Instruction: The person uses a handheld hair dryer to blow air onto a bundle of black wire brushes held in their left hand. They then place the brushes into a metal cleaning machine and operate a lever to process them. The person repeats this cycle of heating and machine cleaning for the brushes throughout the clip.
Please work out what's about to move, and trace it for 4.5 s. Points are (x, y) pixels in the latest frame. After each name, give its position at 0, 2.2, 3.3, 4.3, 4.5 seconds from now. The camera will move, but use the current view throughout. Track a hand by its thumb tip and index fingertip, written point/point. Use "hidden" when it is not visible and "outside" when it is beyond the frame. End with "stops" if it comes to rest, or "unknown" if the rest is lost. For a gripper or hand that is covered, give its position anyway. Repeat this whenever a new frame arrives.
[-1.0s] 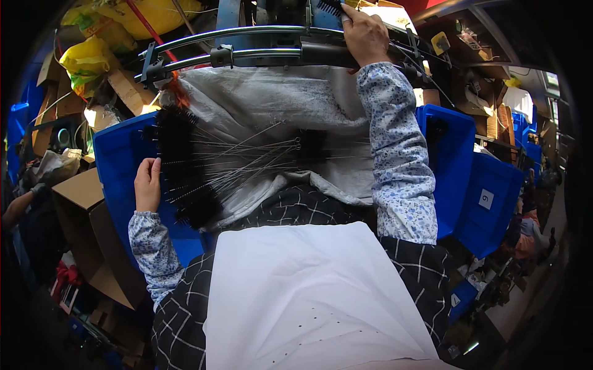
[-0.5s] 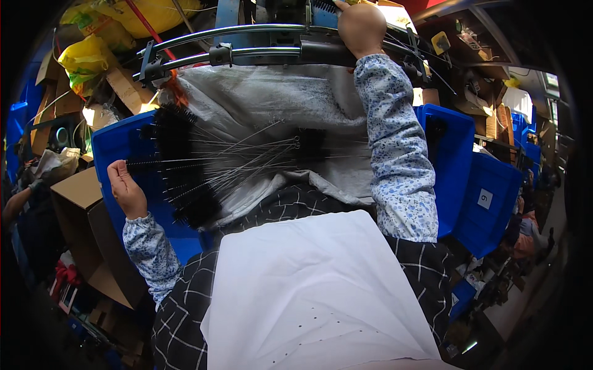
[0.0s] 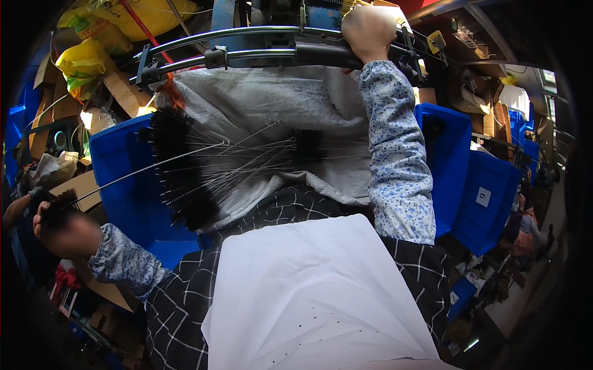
sliding machine carriage with black handle: (323, 52) (322, 54) (322, 51) (263, 53) (291, 50)
black wire bottle brush: (59, 207) (259, 71) (322, 2) (262, 3) (271, 19)
black wire bottle brush: hidden hidden (131, 146) (73, 172) (76, 166)
left hand: (46, 210)/(42, 206) (168, 121)/(180, 118) (105, 147)/(110, 144) (64, 174)/(51, 176) (68, 166)/(54, 169)
right hand: (348, 20)/(360, 2) (290, 69)/(286, 60) (350, 16)/(357, 2) (295, 11)/outside (319, 15)/outside

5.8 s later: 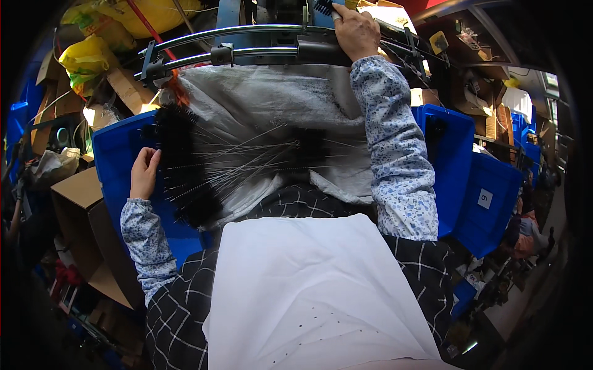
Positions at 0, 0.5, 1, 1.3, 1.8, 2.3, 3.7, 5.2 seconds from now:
sliding machine carriage with black handle: (325, 51) (325, 51) (325, 51) (324, 54) (299, 49) (278, 51) (330, 52) (302, 48)
black wire bottle brush: hidden (142, 151) (140, 139) (99, 158) (75, 191) (91, 166) (329, 10) hidden
left hand: (157, 150)/(155, 155) (118, 148)/(125, 147) (114, 137)/(121, 133) (79, 159)/(82, 152) (65, 189)/(54, 186) (85, 160)/(69, 159) (159, 149)/(156, 147) (117, 146)/(124, 145)
right hand: (336, 15)/(336, 9) (332, 13)/(331, 6) (342, 11)/outside (349, 20)/(358, 6) (328, 14)/(336, 1) (311, 12)/outside (342, 14)/(343, 8) (333, 15)/(340, 2)

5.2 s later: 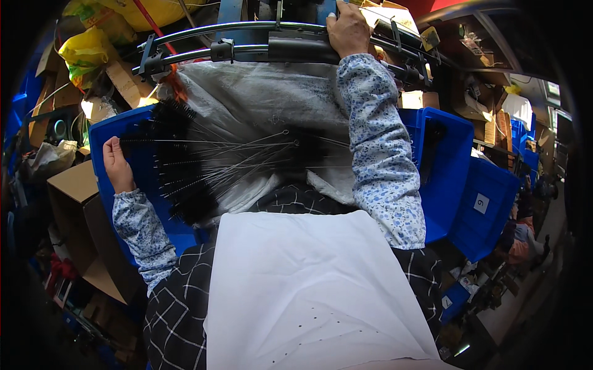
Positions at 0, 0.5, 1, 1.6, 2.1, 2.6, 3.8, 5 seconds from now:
sliding machine carriage with black handle: (301, 47) (270, 51) (338, 51) (335, 53) (335, 53) (335, 53) (303, 47) (327, 50)
black wire bottle brush: (138, 141) (74, 160) (98, 132) (252, 91) (330, 7) (330, 7) hidden (352, 11)
black wire bottle brush: hidden hidden hidden hidden (167, 128) (112, 133) (55, 188) (152, 89)
left hand: (114, 140)/(120, 140) (52, 173)/(52, 162) (69, 143)/(72, 131) (210, 84)/(220, 78) (148, 122)/(149, 127) (84, 138)/(89, 130) (42, 186)/(36, 185) (112, 90)/(122, 75)
right hand: (333, 15)/(341, 2) (306, 9)/outside (370, 11)/(376, 6) (291, 103)/(279, 96) (346, 12)/(345, 5) (345, 13)/(342, 5) (333, 15)/(341, 2) (392, 34)/(386, 28)

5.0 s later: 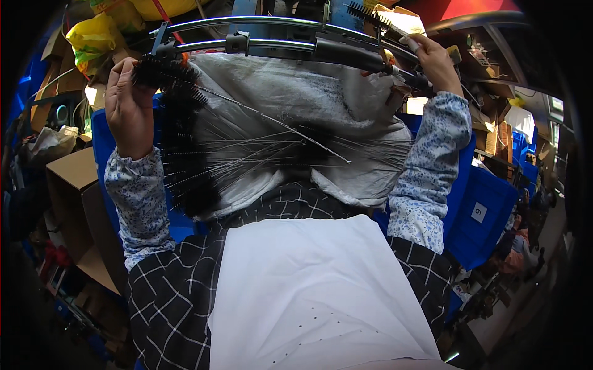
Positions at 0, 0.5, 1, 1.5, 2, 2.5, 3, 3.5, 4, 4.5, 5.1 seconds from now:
sliding machine carriage with black handle: (347, 52) (347, 52) (347, 52) (343, 53) (326, 47) (286, 44) (349, 52) stops
black wire bottle brush: (165, 74) (324, 14) (342, 6) (346, 2) outside (338, 17) (347, 39) (355, 65) hidden hidden hidden
black wire bottle brush: hidden hidden (183, 98) (129, 102) (67, 126) (69, 120) (81, 110) (165, 67) (346, 11) (344, 7) (349, 5)
black wire bottle brush: hidden hidden hidden hidden hidden hidden hidden hidden hidden (180, 100) (74, 114)
left hand: (123, 72)/(135, 58) (180, 66)/(187, 64) (169, 89)/(164, 88) (97, 96)/(106, 87) (34, 144)/(36, 129) (44, 129)/(46, 117) (65, 117)/(60, 104) (124, 63)/(134, 47) (159, 83)/(159, 83) (160, 91)/(160, 93) (64, 117)/(48, 112)
right hand: (405, 41)/(400, 34) (335, 42)/(333, 31) (359, 17)/(357, 8) (364, 19)/(374, 5) (354, 18)/(364, 5) (324, 7)/outside (377, 18)/(379, 12) (405, 76)/(398, 65) (355, 23)/(356, 13) (362, 17)/(358, 8) (374, 26)/(385, 14)

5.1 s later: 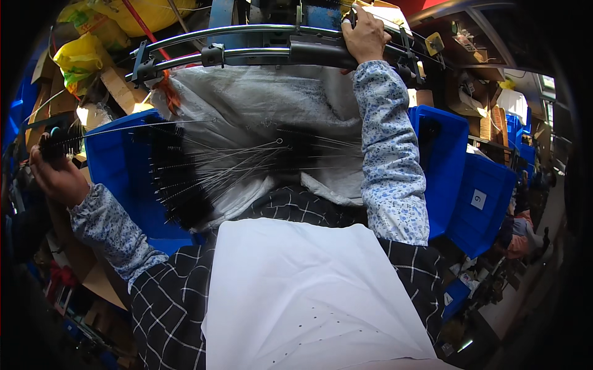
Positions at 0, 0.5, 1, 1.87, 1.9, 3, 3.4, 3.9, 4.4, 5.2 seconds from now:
sliding machine carriage with black handle: (321, 52) (288, 48) (266, 51) (320, 50) (320, 50) (320, 50) (321, 52) (293, 50) (264, 51) (319, 51)
black wire bottle brush: (63, 142) (50, 161) (65, 141) (216, 77) (234, 78) (314, 3) (319, 1) outside outside (337, 29)
black wire bottle brush: hidden hidden hidden hidden hidden (129, 125) (79, 138) (38, 183) (62, 144) (147, 88)
left hand: (54, 147)/(39, 144) (44, 164)/(31, 162) (52, 144)/(39, 141) (166, 71)/(180, 59) (182, 73)/(194, 63) (104, 122)/(108, 118) (56, 141)/(60, 135) (35, 184)/(20, 189) (52, 146)/(34, 146) (101, 84)/(112, 73)
right hand: (347, 21)/(358, 8) (318, 14)/outside (299, 12)/outside (336, 92)/(324, 76) (319, 93)/(305, 81) (330, 9)/outside (342, 19)/(355, 5) (319, 14)/outside (301, 9)/outside (382, 52)/(375, 41)

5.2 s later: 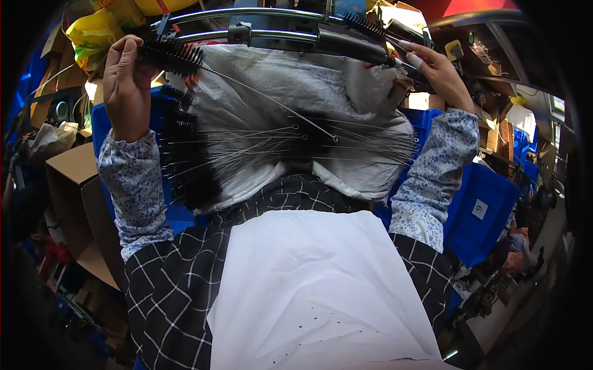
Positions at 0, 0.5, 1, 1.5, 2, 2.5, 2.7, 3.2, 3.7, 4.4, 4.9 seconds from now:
sliding machine carriage with black handle: (349, 43) (349, 43) (349, 43) (349, 43) (343, 44) (308, 36) (289, 36) (346, 43) stops
black wire bottle brush: (171, 56) (353, 9) outside outside outside hidden hidden hidden (337, 81) hidden hidden
black wire bottle brush: hidden hidden (164, 107) (137, 92) (73, 114) (74, 116) (87, 100) (104, 88) (225, 55) outside outside
black wire bottle brush: hidden hidden hidden hidden hidden hidden hidden hidden hidden (185, 103) (141, 76)
left hand: (125, 47)/(137, 37) (151, 73)/(154, 69) (144, 98)/(147, 106) (114, 85)/(121, 84) (68, 120)/(56, 114) (54, 126)/(54, 116) (60, 108)/(63, 95) (79, 92)/(79, 82) (182, 36)/(197, 32) (168, 89)/(168, 94) (112, 71)/(119, 72)
right hand: (406, 53)/(400, 42) (356, 22)/(358, 11) (355, 7)/outside (362, 3)/outside (368, 17)/(377, 4) (339, 5)/outside (324, 1)/outside (378, 9)/(382, 4) (390, 78)/(384, 65) (362, 5)/outside (367, 5)/outside

